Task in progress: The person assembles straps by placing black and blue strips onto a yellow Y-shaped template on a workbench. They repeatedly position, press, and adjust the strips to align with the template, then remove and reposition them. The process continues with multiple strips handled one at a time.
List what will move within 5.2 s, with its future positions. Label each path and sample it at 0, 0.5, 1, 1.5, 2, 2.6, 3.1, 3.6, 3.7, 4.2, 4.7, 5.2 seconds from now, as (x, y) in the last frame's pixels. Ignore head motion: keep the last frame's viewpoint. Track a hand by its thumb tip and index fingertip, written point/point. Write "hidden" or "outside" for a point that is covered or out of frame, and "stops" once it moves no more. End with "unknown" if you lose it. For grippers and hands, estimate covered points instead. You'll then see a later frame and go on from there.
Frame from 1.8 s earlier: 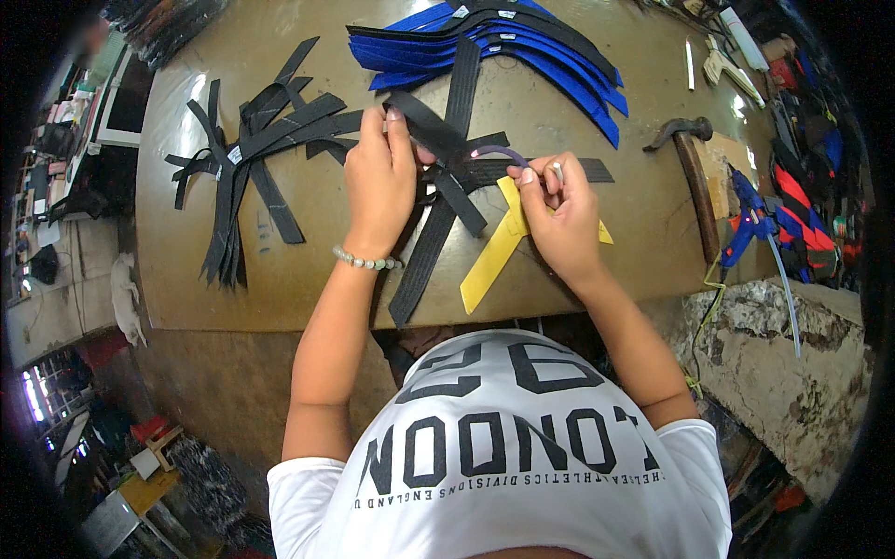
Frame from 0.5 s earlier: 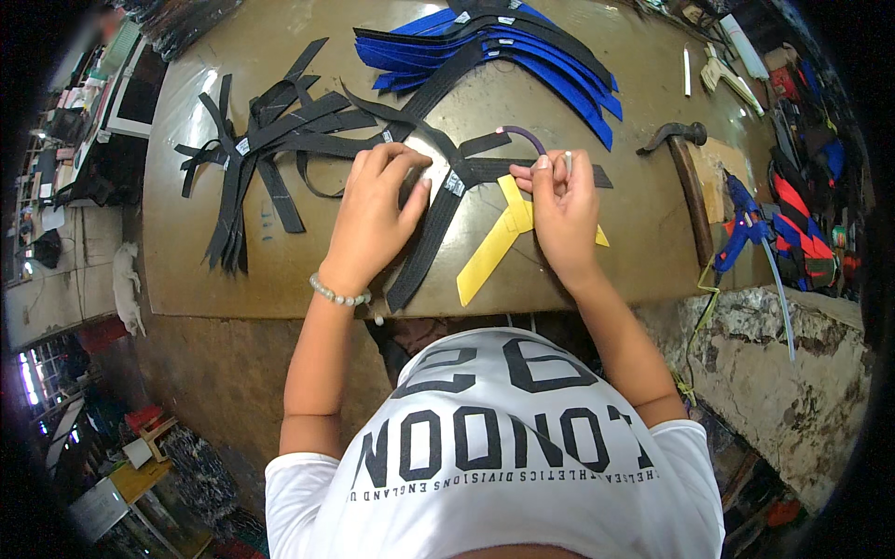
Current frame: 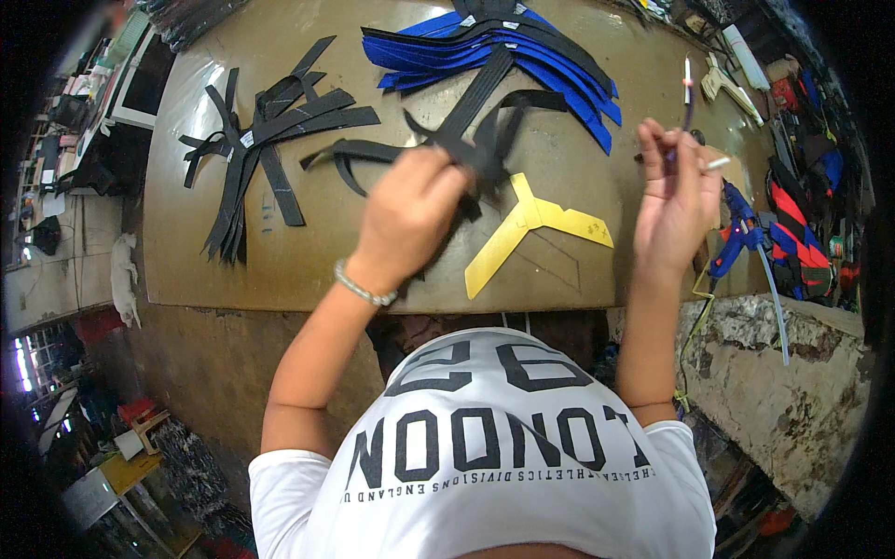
Y-shaped template, yellow with a cream back: (530, 211) (530, 211) (530, 211) (530, 211) (530, 211) (530, 211) (530, 211) (530, 211) (530, 211) (530, 211) (528, 242) (547, 239)
white marking pencil: (717, 164) (588, 217) (576, 239) (563, 252) (550, 258) (697, 213) (698, 195) (658, 192) (706, 171) (704, 173) (564, 257) (703, 166)
purple smouldering cord: (688, 106) (544, 177) (545, 185) (548, 207) (543, 213) (673, 166) (674, 157) (638, 156) (687, 144) (693, 151) stops
black Y-shaped strap: (413, 151) (413, 151) (413, 151) (413, 151) (413, 151) (413, 151) (437, 142) outside outside (486, 3) stops
black Y-shaped strap: (475, 161) (498, 202) (503, 203) (506, 202) (505, 202) (464, 138) (445, 178) (445, 178) (445, 178) (445, 178) (445, 178) (462, 172)
left hand: (450, 184)/(462, 170) (470, 200)/(478, 173) (482, 196)/(485, 179) (486, 191)/(482, 182) (484, 190)/(482, 182) (453, 160)/(464, 157) (409, 178)/(421, 146) outside outside outside outside/(662, 548) (459, 167)/(439, 149)
right hand: (678, 138)/(679, 152) (554, 206)/(562, 219) (546, 222)/(558, 237) (537, 239)/(550, 243) (537, 244)/(548, 257) (660, 193)/(664, 213) (669, 178)/(672, 196) (644, 174)/(640, 188) (680, 160)/(676, 175) (677, 181)/(688, 183) (563, 262)/(571, 246) (693, 170)/(704, 175)

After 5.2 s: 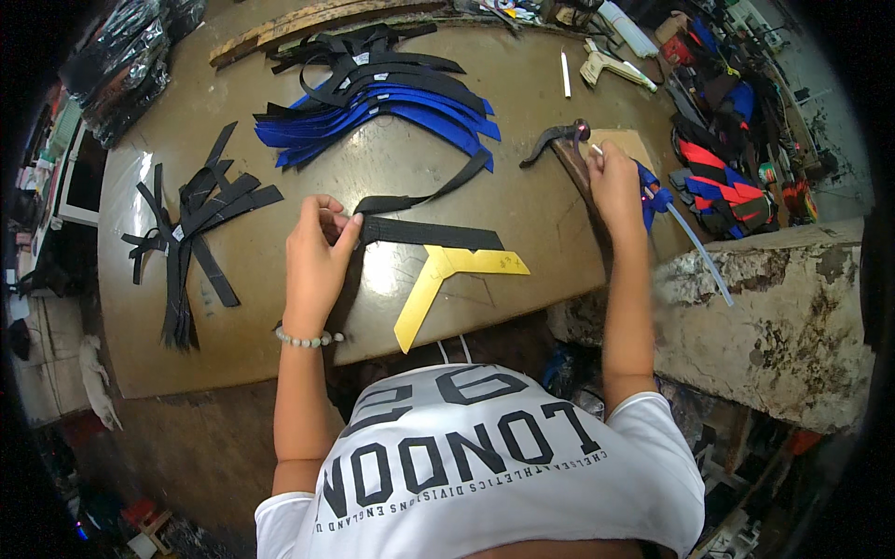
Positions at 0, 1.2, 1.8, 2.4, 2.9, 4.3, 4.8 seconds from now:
Y-shaped template, yellow with a cream back: (441, 261) (441, 261) (441, 261) (398, 228) (410, 198) stops
white marking pencil: (597, 150) (484, 26) (406, 1) (477, 243) (471, 239) (494, 229) (489, 198)
purple smouldering cord: (582, 133) (470, 14) outside hidden hidden hidden hidden
black Y-shaped strap: (362, 226) (365, 204) (380, 220) (378, 173) (419, 155) stops
left hand: (358, 222)/(337, 210) (375, 215)/(367, 180) (382, 217)/(373, 173) (329, 230)/(316, 201) (365, 240)/(366, 211) (465, 233)/(412, 196) (466, 236)/(417, 188)
right hand: (588, 157)/(600, 158) (475, 35)/(488, 31) (409, 17)/(420, 18) (452, 256)/(464, 235) (449, 233)/(462, 222) (506, 236)/(504, 228) (499, 208)/(495, 200)

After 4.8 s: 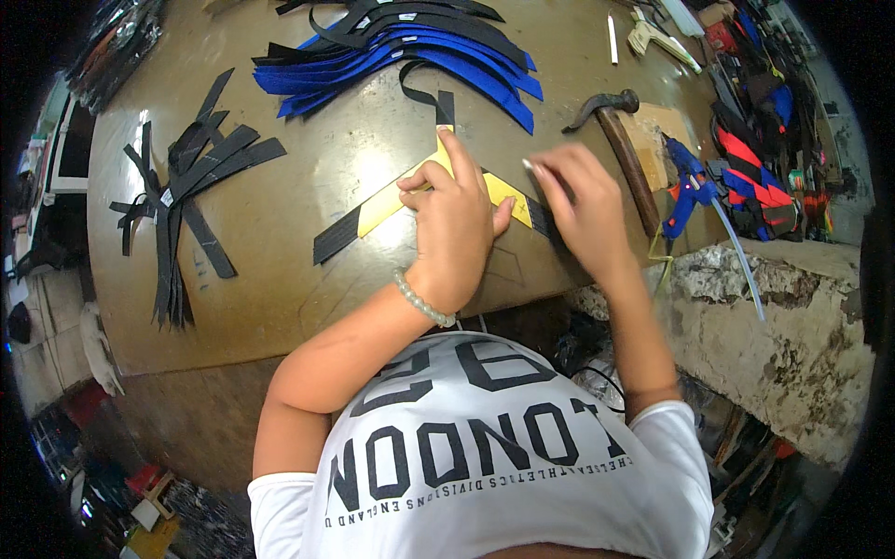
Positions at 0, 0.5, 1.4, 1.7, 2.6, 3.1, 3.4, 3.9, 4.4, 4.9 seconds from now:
Y-shaped template, yellow with a cream back: (442, 161) (441, 162) (450, 163) (447, 163) (502, 176) (463, 189) (415, 275) (422, 199) (404, 198) (404, 193)
white marking pencil: (527, 164) (456, 123) hidden hidden (569, 157) (515, 199) (463, 293) (476, 231) (458, 232) (503, 192)
black Y-shaped strap: outside outside outside outside outside outside (407, 151) (395, 168) (401, 182) (395, 140)
black Y-shaped strap: (445, 110) (445, 110) (445, 110) (445, 110) (155, 196) (160, 205) stops
left hand: (493, 200)/(443, 144) (502, 201)/(444, 144) (479, 265)/(450, 206) (451, 232)/(431, 183) (152, 190)/(145, 180) outside (386, 159)/(388, 132) (391, 164)/(387, 135) (375, 243)/(373, 219) (431, 223)/(402, 191)
right hand: (538, 176)/(533, 167) (476, 134)/(462, 121) (382, 235)/(377, 227) (460, 144)/(475, 132) (551, 172)/(565, 161) (511, 208)/(516, 189) (466, 281)/(477, 271) (476, 231)/(478, 211) (447, 228)/(451, 204) (483, 202)/(492, 196)

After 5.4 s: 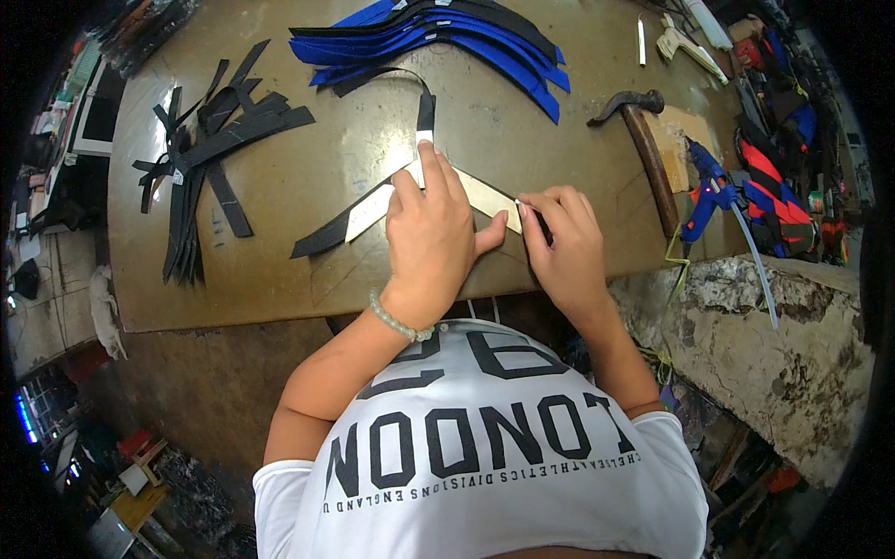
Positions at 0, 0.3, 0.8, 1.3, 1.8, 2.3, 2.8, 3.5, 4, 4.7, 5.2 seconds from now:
Y-shaped template, yellow with a cream back: (422, 170) (422, 172) (427, 170) (424, 172) (428, 167) (431, 166) (450, 155) (562, 150) (539, 190) (428, 214) (425, 163)
white marking pencil: (519, 203) (525, 242) (424, 128) (414, 135) (413, 131) (445, 155) (475, 179) (599, 159) (578, 209) (492, 227) (470, 191)
black Y-shaped strap: (427, 120) (427, 120) (427, 120) (427, 120) (427, 120) (427, 120) (428, 152) (175, 163) stops
black Y-shaped strap: (441, 4) (441, 4) (441, 4) (441, 4) (441, 4) (441, 4) (441, 4) (441, 4) (421, 3) (399, 155) (413, 109)
left hand: (493, 212)/(431, 153) (492, 215)/(432, 157) (496, 220)/(436, 161) (497, 220)/(437, 159) (466, 252)/(406, 188) (459, 257)/(428, 198) (415, 204)/(392, 167) (173, 173)/(158, 169) (419, 17)/outside (362, 197)/(365, 158) (386, 213)/(385, 187)
right hand: (526, 215)/(527, 203) (534, 233)/(533, 224) (443, 136)/(431, 127) (434, 137)/(427, 127) (417, 144)/(422, 136) (362, 223)/(356, 214) (485, 193)/(491, 174) (585, 169)/(594, 160) (572, 209)/(577, 188) (464, 239)/(475, 211) (454, 197)/(465, 176)

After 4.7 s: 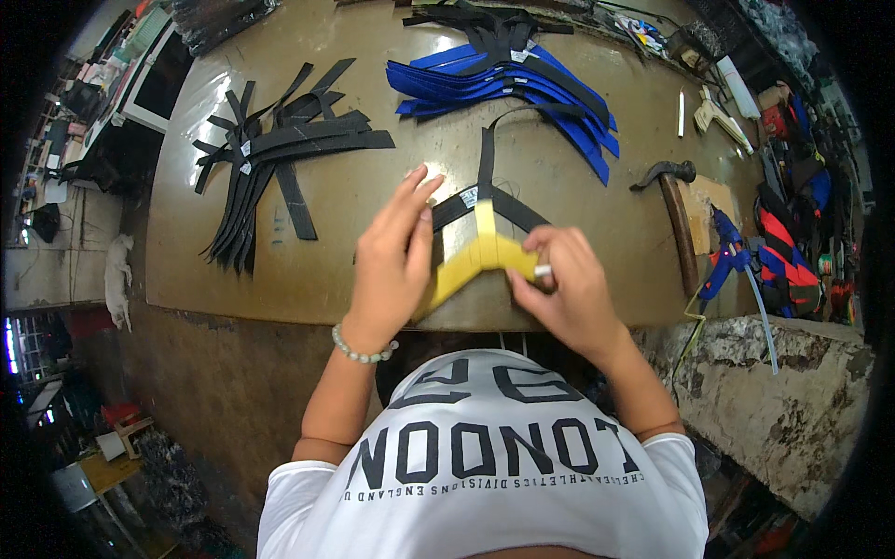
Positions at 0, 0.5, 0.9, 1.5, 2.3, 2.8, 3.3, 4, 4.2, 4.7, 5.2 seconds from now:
Y-shaped template, yellow with a cream back: (488, 250) (489, 204) (489, 200) (483, 199) (485, 201) (485, 199) (473, 205) (450, 213) (493, 197) (595, 204) (584, 206)
white marking pencil: (543, 270) (525, 236) (523, 236) (560, 242) (504, 161) hidden hidden hidden (531, 193) (577, 206) (614, 219)
black Y-shaped strap: (481, 194) (494, 156) (495, 152) (492, 146) (492, 146) (492, 146) (492, 146) (492, 146) (488, 152) (404, 125) (242, 150)
left hand: (432, 225)/(442, 191) (448, 244)/(451, 220) (458, 241)/(459, 221) (527, 237)/(484, 187) (533, 246)/(488, 191) (534, 246)/(490, 190) (508, 275)/(473, 225) (494, 271)/(479, 223) (479, 240)/(465, 199) (380, 148)/(378, 135) (423, 54)/(420, 38)
right hand: (516, 277)/(530, 254) (509, 239)/(522, 222) (510, 235)/(522, 218) (566, 253)/(564, 239) (516, 169)/(514, 164) (518, 174)/(506, 160) (473, 186)/(468, 179) (463, 200)/(466, 194) (512, 206)/(534, 194) (586, 216)/(601, 229) (607, 223)/(615, 210)

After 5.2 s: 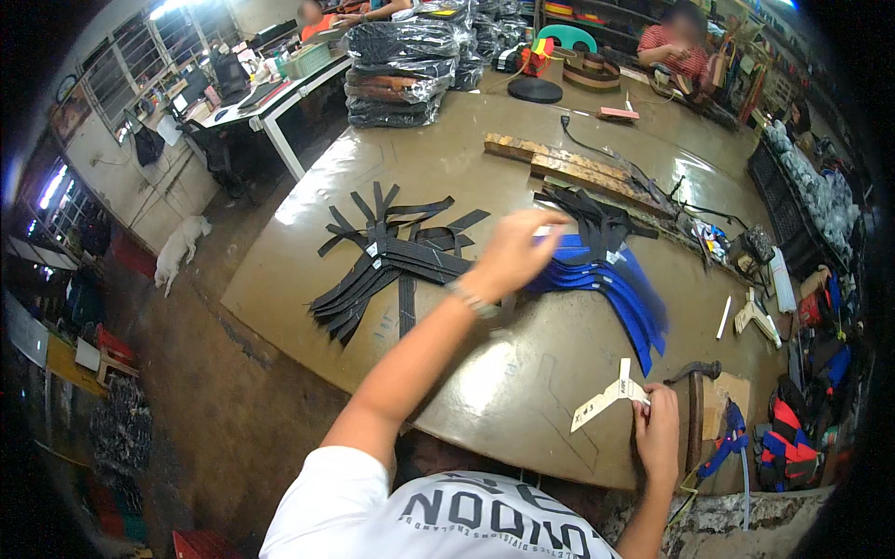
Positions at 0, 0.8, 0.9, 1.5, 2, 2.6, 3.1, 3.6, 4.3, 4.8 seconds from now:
Y-shaped template, yellow with a cream back: (624, 389) (539, 422) (536, 416) (540, 363) (539, 360) (534, 362) (536, 363) (538, 361) (556, 361) (546, 360)
white marking pencil: (645, 402) (560, 451) (556, 445) (554, 393) (613, 380) (576, 352) (546, 329) (561, 323) hidden hidden
black Y-shaped strap: (606, 253) (550, 355) (547, 356) (557, 323) stops
left hand: (545, 237)/(547, 221) (533, 359)/(546, 338) (517, 375)/(531, 349) (504, 384)/(516, 365) (539, 385)/(540, 356) (569, 411)/(547, 347) (570, 414)/(547, 350) (573, 415)/(549, 351) (535, 434)/(518, 378) (531, 419)/(520, 375)
right hand: (638, 405)/(647, 396) (556, 443)/(572, 441) (552, 437)/(570, 436) (550, 391)/(562, 387) (589, 387)/(594, 384) (588, 424)/(591, 416) (559, 337)/(553, 325) (569, 341)/(564, 324) (496, 366)/(497, 362) (485, 383)/(488, 374)

